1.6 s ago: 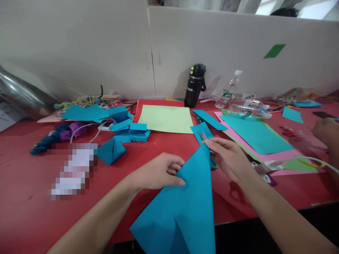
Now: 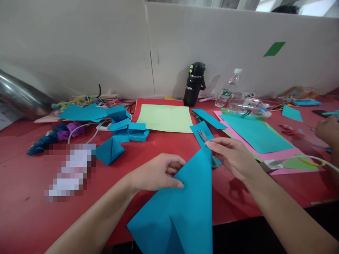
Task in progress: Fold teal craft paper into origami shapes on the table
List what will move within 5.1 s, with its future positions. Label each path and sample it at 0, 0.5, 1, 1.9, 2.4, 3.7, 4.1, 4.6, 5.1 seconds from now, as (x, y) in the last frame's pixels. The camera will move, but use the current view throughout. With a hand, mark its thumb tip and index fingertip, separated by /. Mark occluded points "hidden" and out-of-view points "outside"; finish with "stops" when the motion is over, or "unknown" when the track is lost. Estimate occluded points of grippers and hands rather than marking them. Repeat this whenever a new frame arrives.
large folded teal paper sheet: (181, 210) (183, 216) (183, 218) (189, 217) (187, 217) (186, 216) (194, 207) stops
left hand: (186, 189)/(193, 175) (193, 166)/(189, 170) (192, 166)/(188, 172) (195, 176)/(190, 178) (194, 177)/(192, 178) (191, 174)/(188, 176) (189, 176)/(189, 174) stops
right hand: (208, 143)/(206, 144) (195, 151)/(194, 152) (190, 155)/(188, 159) (195, 150)/(194, 152) (195, 153)/(194, 153) (196, 150)/(202, 157) (207, 140)/(208, 143) stops

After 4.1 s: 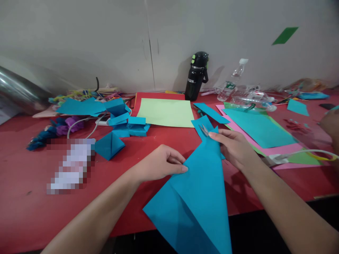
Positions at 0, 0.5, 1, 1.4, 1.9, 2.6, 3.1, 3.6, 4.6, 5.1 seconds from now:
large folded teal paper sheet: (195, 201) (195, 201) (195, 201) (193, 198) (192, 196) (190, 191) (190, 186) (179, 159) (164, 139) (187, 168)
left hand: (190, 170)/(190, 168) (189, 170)/(190, 169) (189, 170)/(190, 170) (189, 171)/(189, 169) (187, 170)/(188, 168) (183, 163)/(182, 162) (178, 152)/(176, 148) (167, 138)/(164, 134) (149, 127)/(144, 121) (171, 140)/(168, 137)
right hand: (209, 134)/(210, 137) (208, 133)/(210, 136) (208, 133)/(209, 136) (213, 130)/(217, 138) (216, 126)/(218, 130) (212, 128)/(204, 136) (199, 144)/(199, 140) (196, 148)/(195, 140) (202, 150)/(200, 149) (196, 149)/(197, 154)

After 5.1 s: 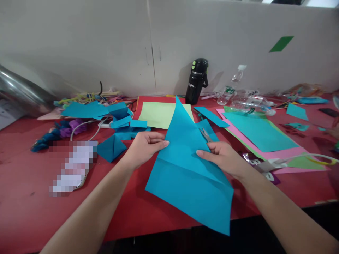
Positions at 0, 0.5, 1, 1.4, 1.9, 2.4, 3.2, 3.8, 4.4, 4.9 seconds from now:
large folded teal paper sheet: (188, 171) (195, 191) (194, 198) (195, 193) (195, 194) (196, 194) (198, 186) (181, 188) (173, 186) (173, 185)
left hand: (172, 143)/(169, 140) (182, 158)/(181, 154) (188, 168)/(186, 169) (188, 165)/(187, 165) (186, 165)/(186, 163) (184, 171)/(185, 167) (182, 167)/(181, 166) (165, 160)/(166, 157) (160, 159)/(160, 155) (160, 159)/(161, 155)
right hand: (197, 153)/(198, 158) (195, 152)/(193, 140) (207, 133)/(207, 134) (202, 141)/(202, 132) (196, 146)/(197, 136) (196, 145)/(198, 137) (204, 140)/(206, 131) (171, 175)/(169, 154) (176, 160)/(183, 141) (175, 166)/(167, 150)

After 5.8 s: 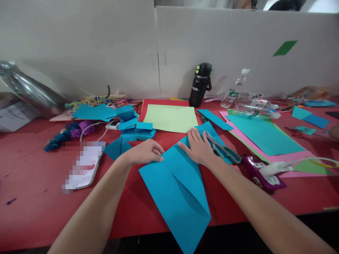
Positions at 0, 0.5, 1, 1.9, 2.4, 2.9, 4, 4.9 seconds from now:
large folded teal paper sheet: (177, 189) (174, 190) (174, 189) (176, 189) (181, 133) (202, 133) (173, 185) (173, 180)
left hand: (164, 160)/(166, 156) (164, 161)/(165, 157) (163, 161)/(165, 156) (165, 160)/(165, 157) (165, 138)/(162, 133) (181, 153)/(188, 141) (164, 133)/(160, 130) (168, 138)/(165, 133)
right hand: (179, 144)/(188, 131) (181, 205)/(170, 163) (196, 230)/(182, 172) outside/(196, 212) (230, 180)/(220, 158) (210, 145)/(203, 137) (192, 165)/(193, 172) (193, 163)/(194, 168)

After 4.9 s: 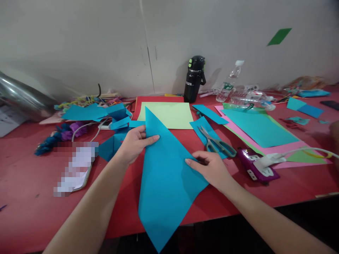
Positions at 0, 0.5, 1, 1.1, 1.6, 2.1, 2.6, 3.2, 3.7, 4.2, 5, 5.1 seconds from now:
large folded teal paper sheet: (166, 178) (166, 180) (164, 197) (166, 208) (178, 205) (189, 183) (190, 143) (194, 166) (187, 155) (181, 165) (183, 178) (184, 180)
left hand: (160, 136)/(158, 131) (150, 127)/(148, 126) (161, 131)/(160, 133) (176, 143)/(176, 146) (184, 165)/(181, 169) (167, 168)/(165, 169) (156, 135)/(158, 135) (160, 136)/(159, 143) (160, 136)/(158, 126) (148, 143)/(143, 129) (178, 193)/(176, 170) (180, 197)/(180, 171)
right hand: (186, 160)/(188, 165) (185, 163)/(190, 170) (185, 161)/(183, 153) (186, 147)/(183, 146) (201, 133)/(204, 138) (216, 125)/(218, 128) (254, 112)/(256, 121) (238, 162)/(227, 171) (198, 151)/(205, 128) (192, 153)/(197, 152) (189, 146)/(190, 137) (184, 146)/(185, 136)

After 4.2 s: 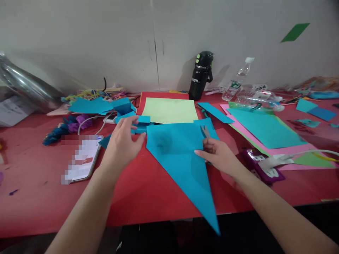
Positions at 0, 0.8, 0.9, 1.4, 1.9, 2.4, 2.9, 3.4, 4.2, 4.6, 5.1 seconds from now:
large folded teal paper sheet: (184, 161) (186, 174) (187, 175) (169, 177) (184, 169) (182, 172) (182, 174) (174, 173) (174, 185) (172, 186) (190, 184)
left hand: (152, 137)/(147, 123) (180, 188)/(178, 166) (182, 191)/(183, 167) (157, 173)/(158, 156) (176, 164)/(174, 144) (176, 162)/(174, 146) (175, 160)/(172, 145) (157, 140)/(163, 134) (167, 148)/(166, 140) (166, 148)/(165, 139) (172, 145)/(167, 136)
right hand: (196, 150)/(200, 149) (193, 143)/(194, 134) (187, 142)/(188, 133) (182, 154)/(198, 148) (193, 152)/(191, 143) (183, 154)/(178, 144) (179, 168)/(173, 146) (178, 175)/(173, 152) (175, 167)/(168, 161) (174, 159)/(177, 154) (181, 156)/(185, 149)

